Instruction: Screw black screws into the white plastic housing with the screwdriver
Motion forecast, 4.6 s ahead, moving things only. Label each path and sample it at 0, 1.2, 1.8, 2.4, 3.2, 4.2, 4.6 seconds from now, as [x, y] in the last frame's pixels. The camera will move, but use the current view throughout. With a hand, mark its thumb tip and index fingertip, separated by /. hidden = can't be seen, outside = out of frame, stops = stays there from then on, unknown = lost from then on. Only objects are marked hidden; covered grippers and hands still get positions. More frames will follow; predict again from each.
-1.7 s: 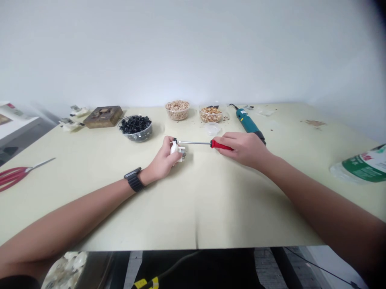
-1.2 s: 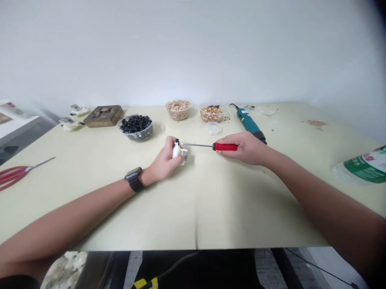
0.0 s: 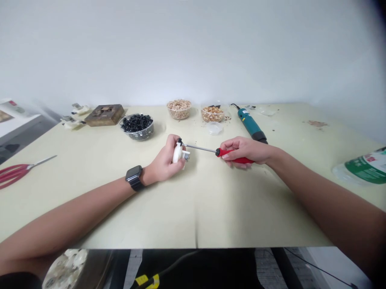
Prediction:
red-handled screwdriver: [219, 153] [215, 147] [214, 144] [215, 150] [215, 152] [215, 150] [214, 148]
white plastic housing with black fitting: [180, 153] [175, 148] [178, 149] [173, 146] [175, 148] stops
left hand: [187, 161]/[182, 147] [183, 155]/[177, 141] [182, 148]/[177, 145] [181, 157]/[175, 137] [181, 159]/[178, 142] [184, 158]/[178, 144] [189, 153]/[178, 142]
right hand: [222, 159]/[225, 159] [216, 153]/[220, 157] [218, 147]/[219, 146] [215, 158]/[220, 161] [213, 155]/[218, 164] [213, 156]/[219, 162] [214, 158]/[217, 156]

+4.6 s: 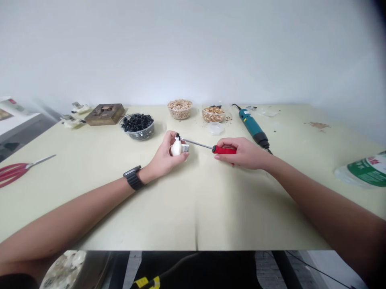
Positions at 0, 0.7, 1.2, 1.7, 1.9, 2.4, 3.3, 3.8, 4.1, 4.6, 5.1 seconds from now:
left hand: [190, 153]/[179, 142] [184, 153]/[185, 147] [182, 152]/[181, 147] [180, 154]/[181, 148] [180, 155]/[181, 148] [180, 156]/[181, 145] [182, 153]/[181, 149] [181, 154]/[181, 150] [180, 157]/[181, 149] [182, 160]/[182, 148] [186, 154]/[184, 147]
right hand: [215, 159]/[218, 157] [217, 151]/[216, 147] [216, 153]/[214, 153] [214, 156]/[218, 158] [213, 158]/[218, 161] [215, 162]/[219, 159] [215, 154]/[214, 153] [214, 156]/[216, 158] [215, 158]/[222, 163] [217, 158]/[217, 165] [216, 152]/[216, 151]

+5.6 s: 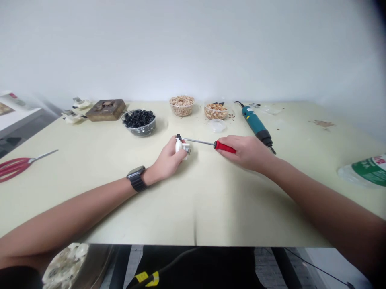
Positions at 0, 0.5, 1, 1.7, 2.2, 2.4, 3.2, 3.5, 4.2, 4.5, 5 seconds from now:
red-handled screwdriver: [217, 145] [221, 148] [219, 142] [219, 147] [219, 149] [218, 150] [219, 146] [221, 148] [224, 151] stops
left hand: [187, 150]/[185, 146] [187, 155]/[186, 146] [189, 152]/[187, 147] [185, 154]/[185, 146] [185, 156]/[186, 144] [188, 154]/[187, 146] [188, 154]/[186, 146] [190, 155]/[186, 146] [189, 160]/[189, 145] [193, 159]/[191, 146] [188, 159]/[188, 145]
right hand: [220, 149]/[217, 147] [221, 156]/[223, 155] [222, 148]/[221, 145] [220, 153]/[221, 153] [219, 155]/[227, 161] [218, 158]/[225, 158] [220, 152]/[222, 153] [221, 154]/[228, 158] [225, 157]/[226, 163] [224, 157]/[224, 163] [225, 157]/[227, 165]

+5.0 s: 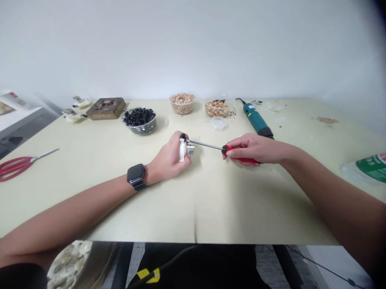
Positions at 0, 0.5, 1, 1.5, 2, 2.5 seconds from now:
red-handled screwdriver: [224, 149] [227, 151] [223, 146] [223, 146] [224, 140] [224, 139]
left hand: [188, 158]/[189, 143] [188, 158]/[190, 145] [193, 150]/[190, 139] [192, 151]/[190, 139] [189, 147]/[184, 128] [192, 148]/[188, 134]
right hand: [226, 155]/[228, 162] [227, 157]/[228, 164] [223, 150]/[224, 158] [223, 152]/[227, 157] [222, 143]/[225, 151] [220, 143]/[224, 149]

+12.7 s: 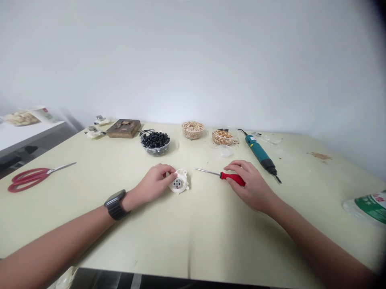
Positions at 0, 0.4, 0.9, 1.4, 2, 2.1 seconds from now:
left hand: [178, 173]/[177, 178] [169, 163]/[171, 171] [158, 154]/[159, 146] [158, 153]/[157, 151] [155, 150]/[154, 151] [155, 150]/[154, 151]

